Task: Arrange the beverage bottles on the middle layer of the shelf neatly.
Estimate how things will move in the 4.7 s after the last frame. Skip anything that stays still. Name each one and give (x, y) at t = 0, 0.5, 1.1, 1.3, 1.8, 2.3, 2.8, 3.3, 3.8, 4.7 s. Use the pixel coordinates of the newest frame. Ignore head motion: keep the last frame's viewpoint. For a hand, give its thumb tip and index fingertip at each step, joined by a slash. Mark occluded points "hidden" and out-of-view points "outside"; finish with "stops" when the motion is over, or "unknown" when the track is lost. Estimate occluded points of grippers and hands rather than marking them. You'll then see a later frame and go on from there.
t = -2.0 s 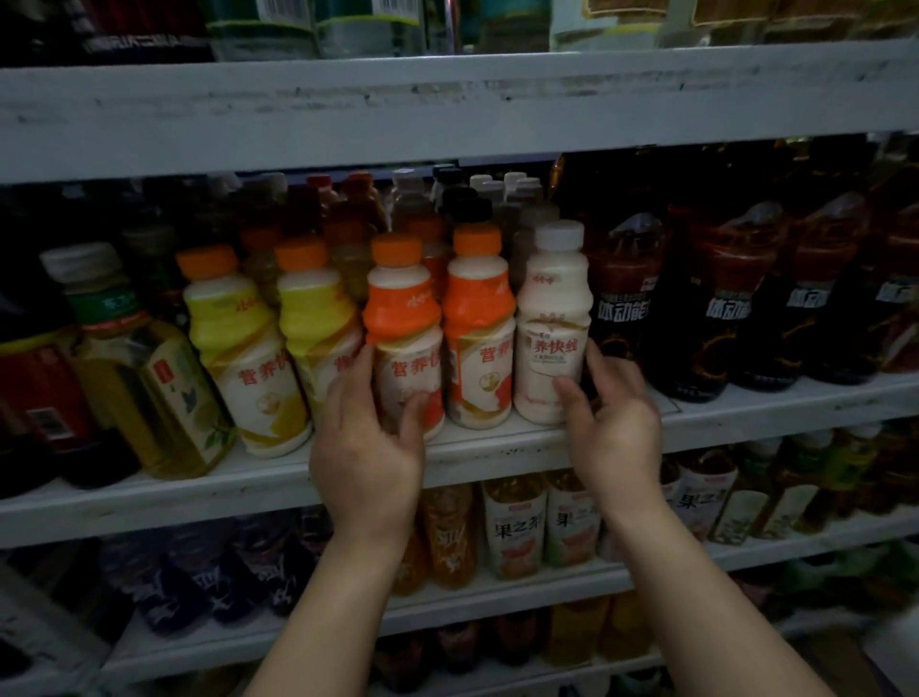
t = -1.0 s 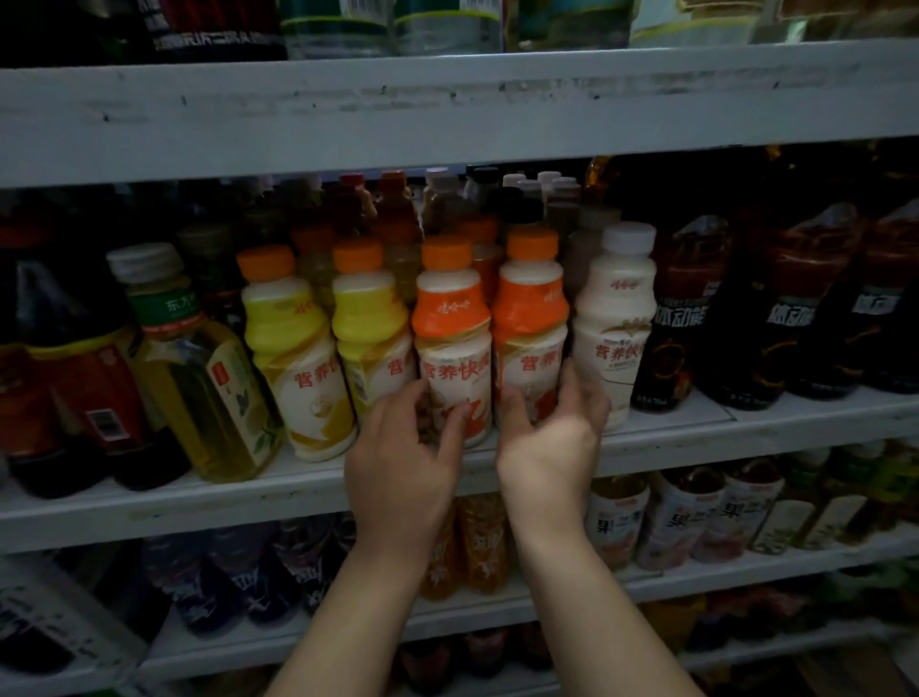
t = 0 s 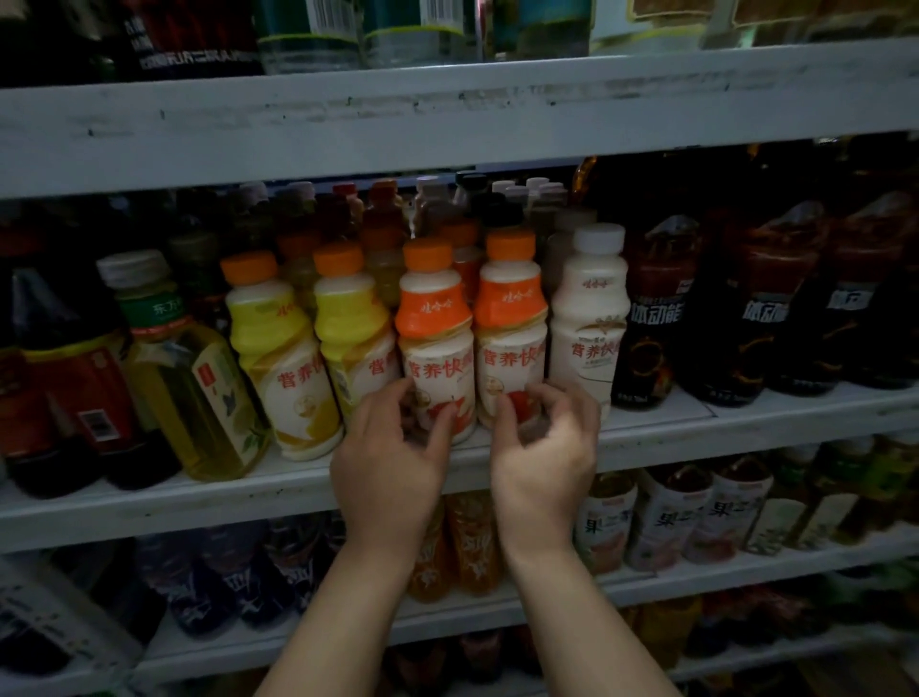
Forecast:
yellow and white milk drink bottle: (280, 356) (280, 356) (280, 356) (280, 356) (290, 353) (285, 365) (277, 361) (272, 364) (235, 360) (235, 360)
yellow and white milk drink bottle: (355, 335) (355, 335) (355, 335) (355, 335) (351, 350) (346, 355) (354, 357) (352, 356) (340, 338) (340, 338)
green tea bottle with white cap: (184, 374) (184, 374) (184, 374) (184, 374) (184, 374) (184, 374) (184, 374) (184, 374) (184, 374) (161, 385)
left hand: (455, 404)/(411, 379) (461, 412)/(412, 381) (349, 455)/(312, 446) (287, 406)/(238, 400) (311, 330)/(203, 251) (290, 330)/(233, 255) (291, 308)/(253, 259) (281, 308)/(262, 268) (112, 362)/(86, 328) (152, 436)/(134, 427)
right hand: (504, 393)/(535, 387) (565, 377)/(613, 356) (486, 444)/(491, 440) (418, 418)/(418, 403) (311, 253)/(311, 234) (266, 253)/(301, 237) (296, 251)/(323, 249) (297, 256)/(331, 251) (218, 279)/(216, 239) (36, 291)/(106, 271)

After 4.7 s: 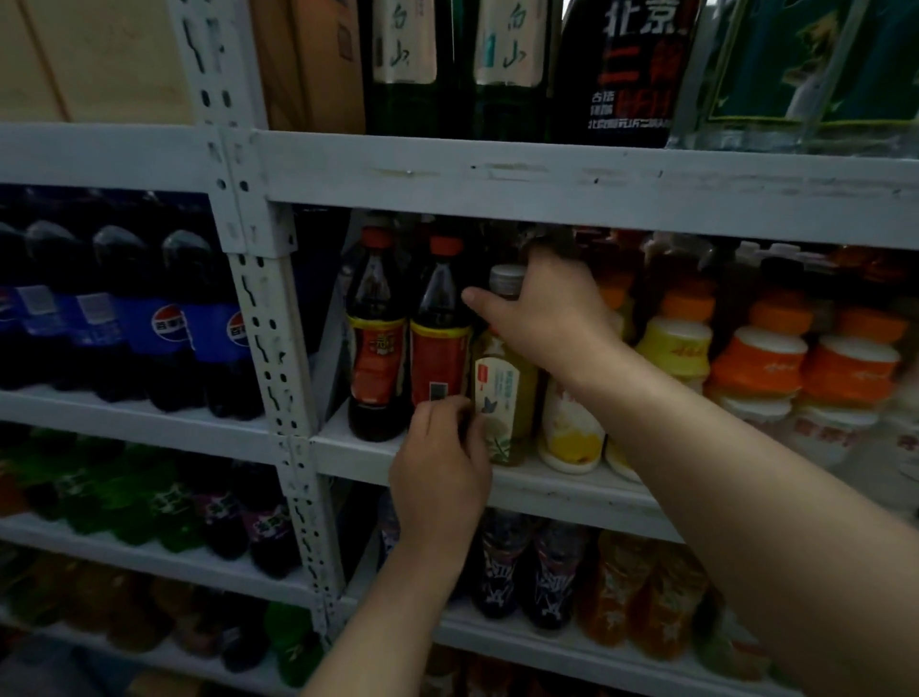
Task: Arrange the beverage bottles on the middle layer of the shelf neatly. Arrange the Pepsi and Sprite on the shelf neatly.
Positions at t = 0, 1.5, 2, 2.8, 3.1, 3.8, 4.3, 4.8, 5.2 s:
dark herbal tea bottle with red label: (439, 342) (442, 354) (442, 358) (444, 350) (440, 362) stops
small dark soda bottle with pink label: (218, 510) (218, 510) (218, 510) (218, 510) (218, 510) (198, 501) (209, 498) (215, 501) (217, 502)
left hand: (479, 416)/(467, 404) (390, 366)/(342, 317) (389, 375)/(355, 322) (371, 403)/(361, 356) (257, 524)/(253, 505) (200, 516)/(192, 502) (225, 503)/(191, 501) (221, 511)/(201, 491) (232, 525)/(200, 495)
right hand: (463, 286)/(505, 279) (406, 269)/(450, 285) (410, 261)/(442, 278) (408, 317)/(446, 286) (352, 497)/(356, 476) (225, 539)/(285, 496) (217, 537)/(270, 514) (229, 550)/(292, 532) (234, 554)/(282, 526)

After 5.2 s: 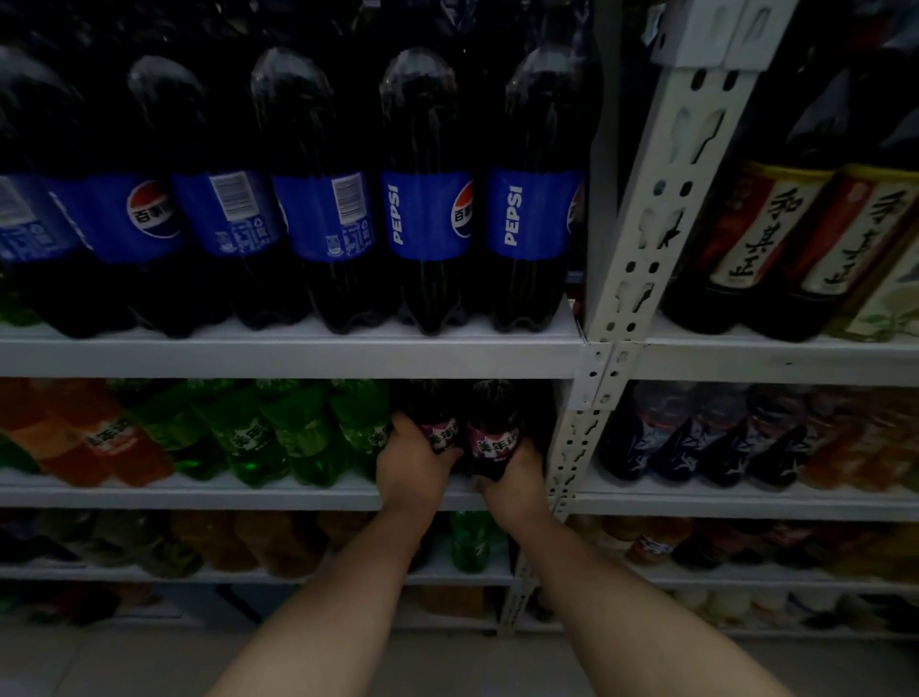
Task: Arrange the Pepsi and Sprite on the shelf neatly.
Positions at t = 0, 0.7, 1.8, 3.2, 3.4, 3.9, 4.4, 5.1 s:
left hand: (462, 448)/(408, 424) (462, 451)/(416, 420) (443, 274)/(400, 238) (480, 310)/(401, 199) (474, 301)/(395, 191) (483, 277)/(386, 157) (467, 274)/(373, 143) (472, 216)/(359, 106)
right hand: (474, 475)/(504, 440) (472, 466)/(514, 428) (517, 263)/(574, 199) (494, 278)/(581, 212) (491, 271)/(580, 212) (500, 257)/(584, 195) (489, 244)/(583, 194) (493, 224)/(583, 172)

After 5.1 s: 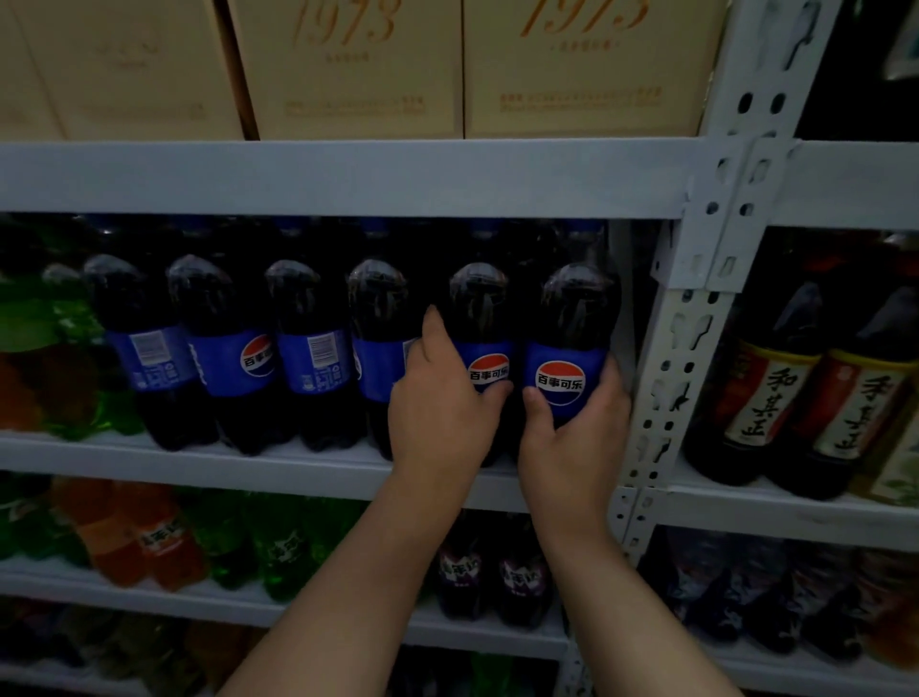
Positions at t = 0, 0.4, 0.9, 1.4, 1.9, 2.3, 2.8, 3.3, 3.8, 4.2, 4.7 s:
large Pepsi bottle: (381, 356) (381, 356) (381, 356) (381, 356) (381, 341) (381, 356) (377, 353) (346, 354) (286, 354) stops
large Pepsi bottle: (313, 352) (313, 352) (313, 352) (313, 352) (313, 352) (313, 352) (313, 352) (313, 352) (299, 342) (283, 354) (264, 351)
left hand: (508, 375)/(425, 295) (507, 384)/(437, 298) (510, 394)/(433, 312) (406, 383)/(348, 341) (412, 353)/(367, 318) (409, 404)/(352, 353) (410, 443)/(362, 370) (355, 427)/(341, 390) (331, 375)/(259, 315) (313, 430)/(301, 385) (313, 422)/(284, 380)
right hand: (526, 383)/(601, 346) (527, 404)/(610, 348) (533, 404)/(607, 342) (527, 445)/(573, 394) (362, 308)/(374, 265) (326, 281)/(394, 242) (360, 277)/(392, 242) (333, 288)/(376, 249) (288, 311)/(310, 266) (228, 262)/(303, 245) (269, 270)/(306, 269)

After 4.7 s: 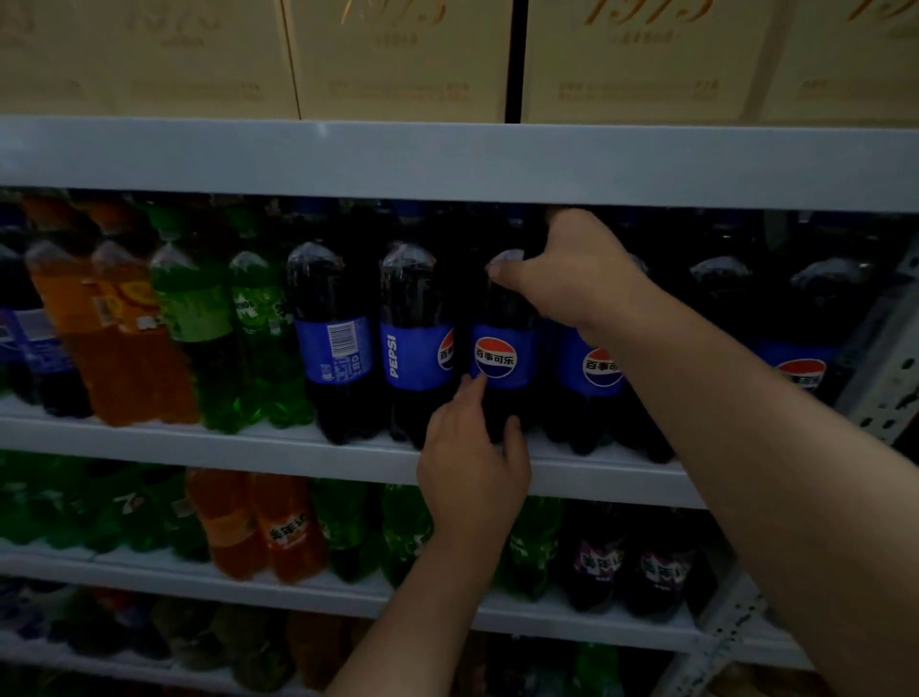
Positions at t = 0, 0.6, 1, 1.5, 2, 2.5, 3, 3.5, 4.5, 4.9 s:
large Pepsi bottle: (503, 345) (508, 349) (468, 348) stops
large Pepsi bottle: (416, 345) (416, 345) (412, 344) (417, 343) (421, 348) (390, 290) stops
left hand: (513, 417)/(480, 373) (511, 430)/(490, 387) (446, 394)/(375, 352) (445, 399)/(381, 339) (451, 407)/(381, 323) (365, 394)/(330, 360) (355, 396)/(294, 343) (343, 409)/(299, 335) (358, 419)/(291, 342) (351, 405)/(296, 345)
right hand: (493, 261)/(513, 260) (460, 271)/(520, 248) (438, 303)/(459, 247) (379, 268)/(432, 234) (389, 259)/(445, 233) (383, 296)/(397, 267) (285, 258)/(317, 242) (278, 241)/(339, 234) (271, 255)/(339, 262) (273, 253)/(326, 272)

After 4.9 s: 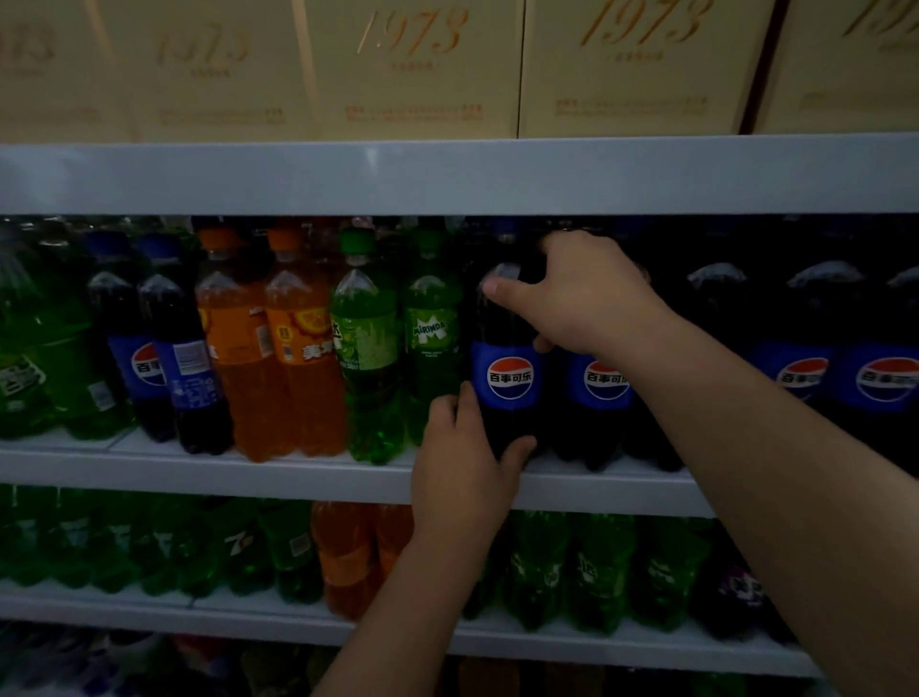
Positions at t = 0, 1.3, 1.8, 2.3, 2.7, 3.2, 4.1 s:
left hand: (532, 429)/(460, 368) (381, 409)/(331, 376) (386, 410)/(340, 384) (387, 411)/(340, 379) (463, 431)/(408, 397) (447, 443)/(408, 399) (466, 428)/(403, 376)
right hand: (483, 274)/(526, 291) (406, 268)/(415, 271) (425, 278)/(426, 268) (419, 285)/(432, 252) (395, 265)/(426, 265) (399, 258)/(427, 260) (397, 264)/(425, 291)

